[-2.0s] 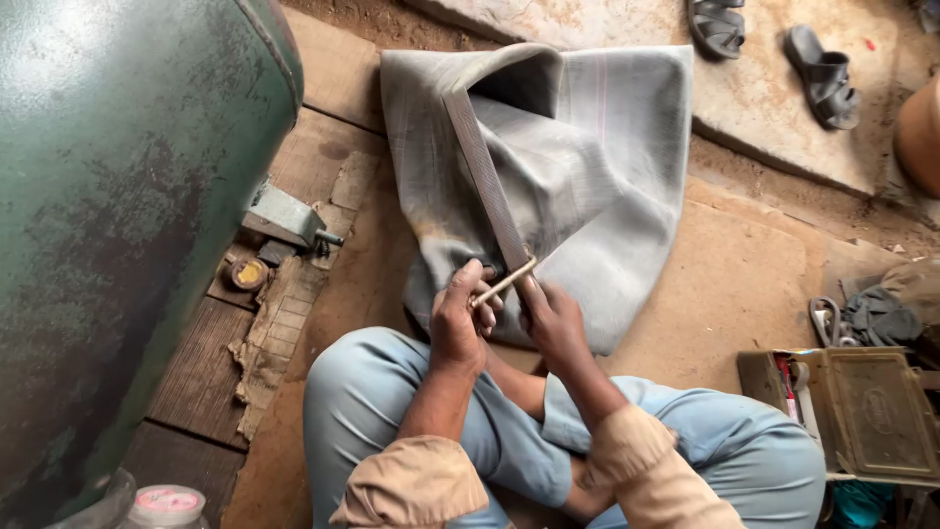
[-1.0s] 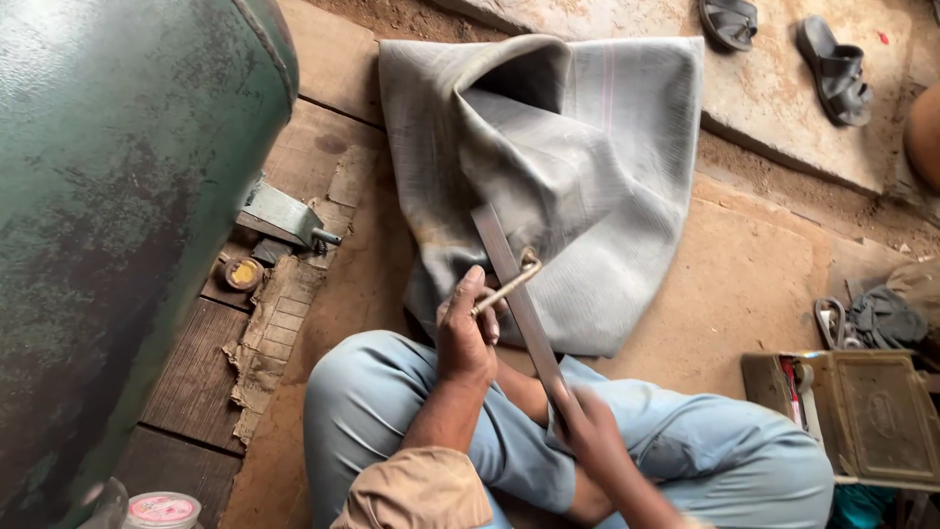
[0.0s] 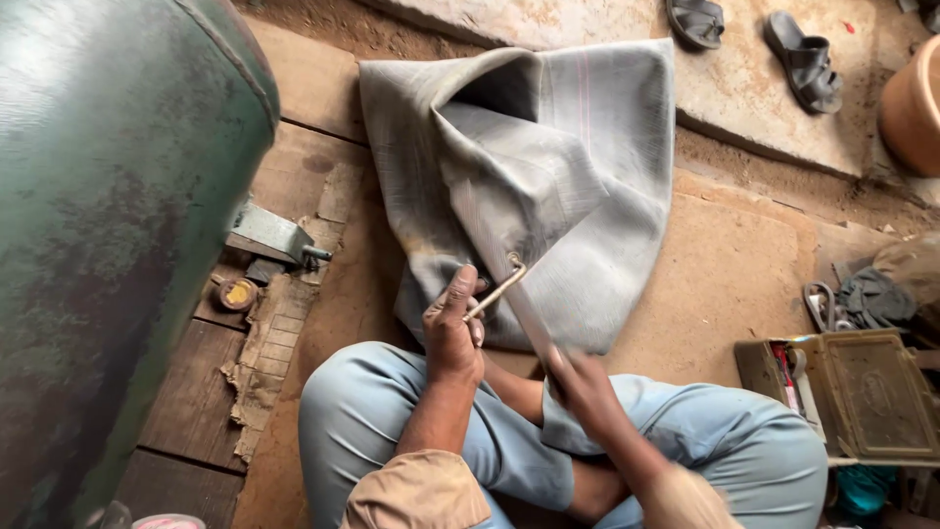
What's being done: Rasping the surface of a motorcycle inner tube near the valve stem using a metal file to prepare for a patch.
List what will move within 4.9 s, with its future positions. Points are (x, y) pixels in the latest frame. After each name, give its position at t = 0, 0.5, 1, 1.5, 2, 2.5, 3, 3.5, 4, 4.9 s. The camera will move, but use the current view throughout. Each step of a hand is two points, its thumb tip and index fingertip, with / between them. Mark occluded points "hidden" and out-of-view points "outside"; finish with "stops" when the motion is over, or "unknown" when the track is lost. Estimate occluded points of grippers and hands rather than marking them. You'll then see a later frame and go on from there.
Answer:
wide flat metal rasp: (508, 282) (482, 222) (492, 261) (526, 333) (525, 303) (538, 334) (498, 247) (469, 183) (479, 231) (510, 291)
left hand: (463, 273)/(478, 286) (459, 272)/(476, 287) (461, 264)/(472, 301) (469, 271)/(481, 288) (460, 273)/(477, 277) (441, 276)/(463, 285) (436, 272)/(468, 285) (431, 270)/(465, 289) (432, 267)/(463, 298) (433, 273)/(474, 269)
right hand: (554, 353)/(557, 386) (519, 299)/(513, 326) (522, 324)/(520, 356) (560, 394)/(559, 427) (567, 372)/(565, 405) (585, 400)/(585, 425) (546, 324)/(547, 349) (516, 276)/(515, 307) (523, 310)/(524, 339) (560, 358)/(562, 390)

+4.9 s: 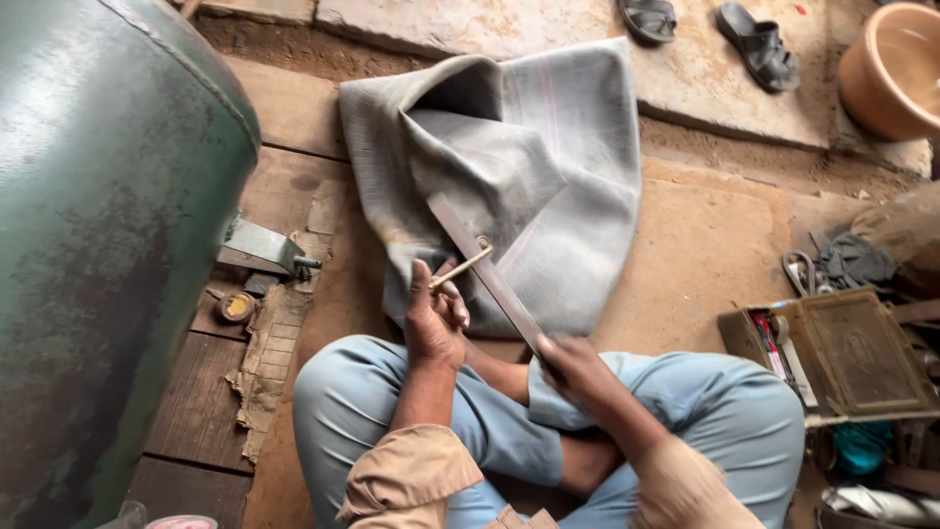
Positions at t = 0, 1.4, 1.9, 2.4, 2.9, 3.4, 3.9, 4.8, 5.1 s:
wide flat metal rasp: (492, 282) (642, 280) (627, 269) (628, 270) (648, 258) (576, 349) (516, 326) (500, 294) (449, 219)
left hand: (412, 266)/(454, 263) (541, 335)/(514, 313) (552, 332)/(532, 318) (515, 302)/(479, 277) (496, 293)/(463, 267) (462, 259)/(470, 260) (438, 259)/(453, 277) (428, 252)/(476, 264) (430, 252)/(468, 260)
right hand: (543, 341)/(548, 371) (634, 296)/(629, 315) (630, 289)/(617, 307) (631, 286)/(618, 305) (642, 302)/(629, 322) (631, 412)/(633, 443) (565, 388)/(566, 407) (547, 351)/(546, 372) (503, 272)/(506, 296)

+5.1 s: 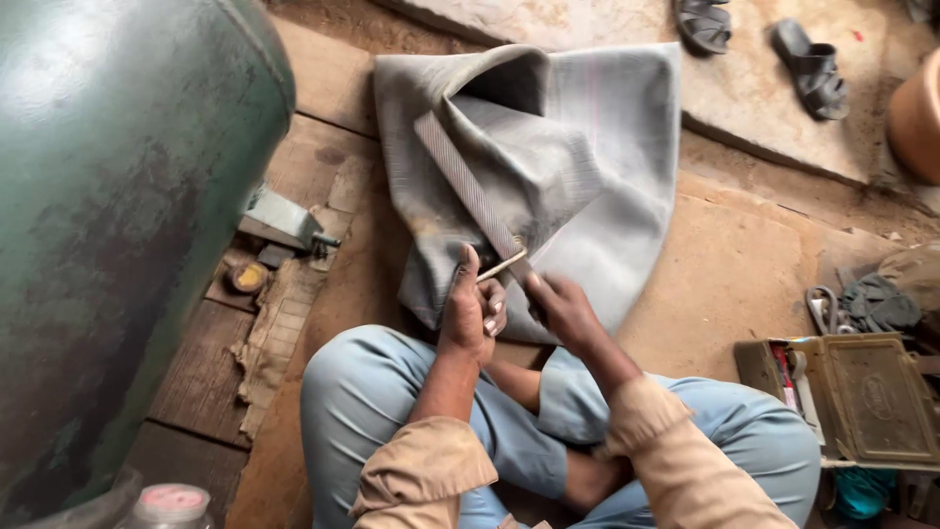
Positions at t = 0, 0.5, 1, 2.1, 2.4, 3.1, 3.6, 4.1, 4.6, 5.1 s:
wide flat metal rasp: (479, 209) (536, 267) (560, 337) (494, 215) (525, 304) (504, 249) (524, 320) (530, 319) (505, 264) (482, 194)
left hand: (461, 248)/(499, 258) (519, 288)/(512, 266) (481, 233)/(489, 263) (459, 226)/(481, 258) (457, 224)/(480, 258) (460, 228)/(485, 261) (457, 228)/(481, 263) (454, 225)/(478, 263) (450, 232)/(472, 260) (460, 232)/(470, 275)
right hand: (533, 271)/(532, 296) (590, 335)/(585, 356) (603, 398)/(601, 423) (538, 290)/(536, 320) (561, 381)/(554, 407) (531, 330)/(530, 359) (560, 395)/(551, 419) (563, 391)/(557, 420) (548, 348)/(547, 375) (518, 272)/(517, 302)

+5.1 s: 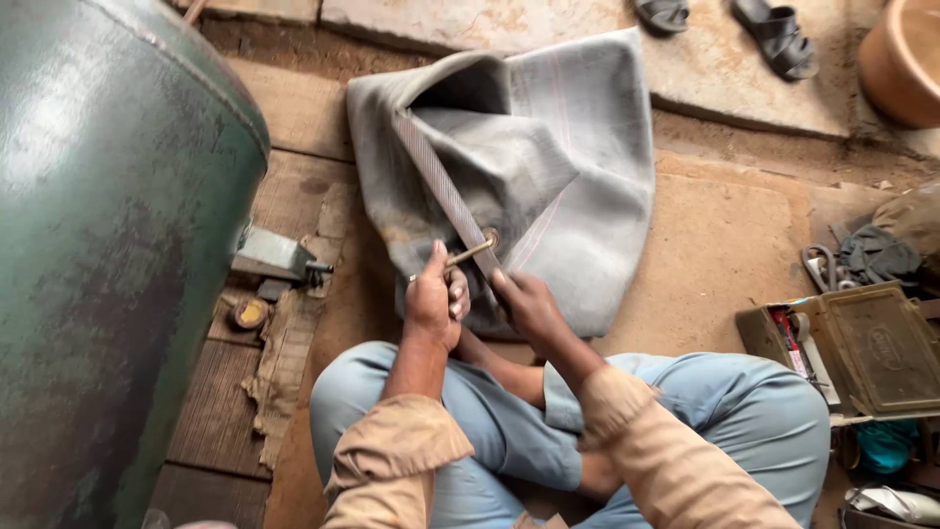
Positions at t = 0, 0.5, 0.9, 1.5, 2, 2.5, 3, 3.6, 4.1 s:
wide flat metal rasp: (454, 206) (455, 213) (533, 329) (671, 296) (677, 292) (653, 283) (648, 287) (644, 274) (567, 261)
grey inner tube with brass valve: (504, 187) (507, 192) (498, 189) (533, 188) (543, 183) (529, 175) (532, 174) (545, 192) (531, 203)
left hand: (436, 243)/(450, 281) (442, 249)/(458, 281) (451, 247)/(476, 257) (448, 283)/(439, 290) (422, 264)/(413, 259) (448, 259)/(467, 271) (460, 255)/(476, 276) (457, 268)/(490, 262) (457, 266)/(472, 279)
right hand: (496, 274)/(500, 303) (496, 281)/(492, 305) (586, 392)/(592, 421) (655, 314)/(648, 334) (659, 319)/(644, 336) (642, 309)/(626, 326) (639, 311)/(624, 328) (635, 329)/(623, 349) (555, 324)/(548, 332)

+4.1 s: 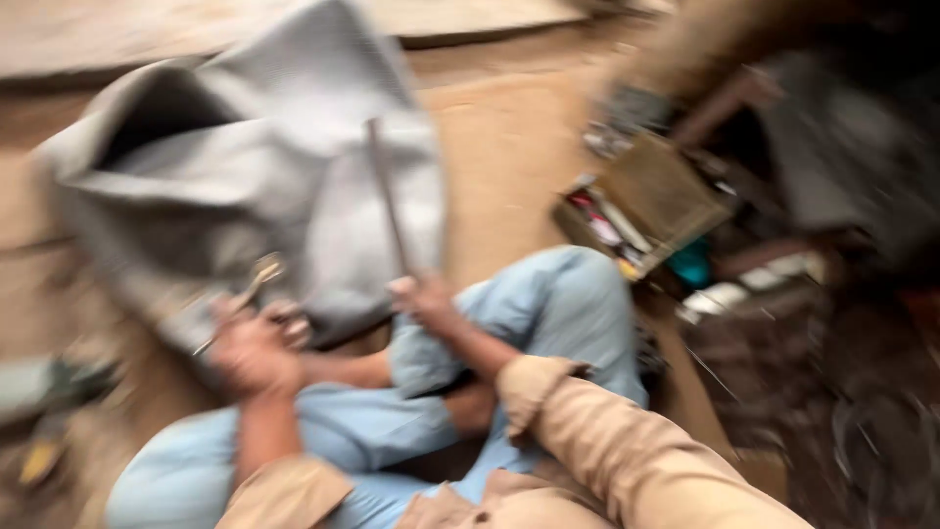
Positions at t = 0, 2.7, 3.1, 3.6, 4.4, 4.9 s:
wide flat metal rasp: (392, 217) (397, 197) stops
narrow tapered metal file: hidden (625, 136) (623, 43) (534, 127) (365, 304) (378, 264)
grey inner tube with brass valve: (261, 198) (265, 174) (284, 139) (295, 197) (281, 184) (281, 184)
left hand: (212, 304)/(243, 305) (206, 358)/(259, 373) (210, 310)/(253, 298) (259, 303)/(304, 306) (391, 312)/(390, 299) (383, 295)/(392, 284)
right hand: (396, 287)/(400, 295) (640, 172)/(654, 170) (628, 96)/(639, 97) (536, 162)/(538, 178) (565, 214)/(551, 222) (696, 232)/(691, 227)

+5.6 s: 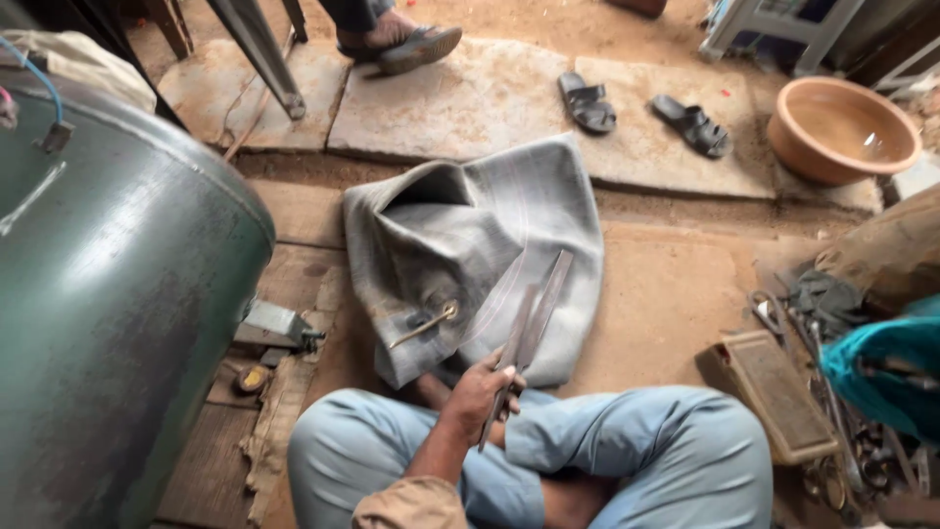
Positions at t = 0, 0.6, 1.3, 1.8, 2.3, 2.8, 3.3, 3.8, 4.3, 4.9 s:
narrow tapered metal file: (511, 360) (509, 354) (518, 371) (505, 376) (522, 368) (530, 351) (517, 386) hidden hidden (449, 326)
teal cloth rag: (886, 375) (519, 393) (552, 390) (532, 430) (557, 355) (539, 384) (527, 389) (515, 414) (509, 410) (535, 390)
left hand: (510, 366)/(518, 358) (502, 384)/(512, 380) (509, 391)/(528, 363) (479, 346)/(525, 359) (525, 386)/(531, 359) (520, 358)/(514, 369) (508, 286)/(537, 304) (463, 276)/(500, 287) (426, 278)/(458, 287) (434, 303)/(455, 303)
right hand: (844, 286)/(826, 273) (508, 353)/(499, 332) (553, 319)/(544, 307) (538, 401)/(531, 387) (574, 308)/(569, 301) (538, 368)/(537, 353) (517, 362)/(516, 334) (509, 413)/(500, 389) (497, 427)/(498, 390) (546, 366)/(535, 343)

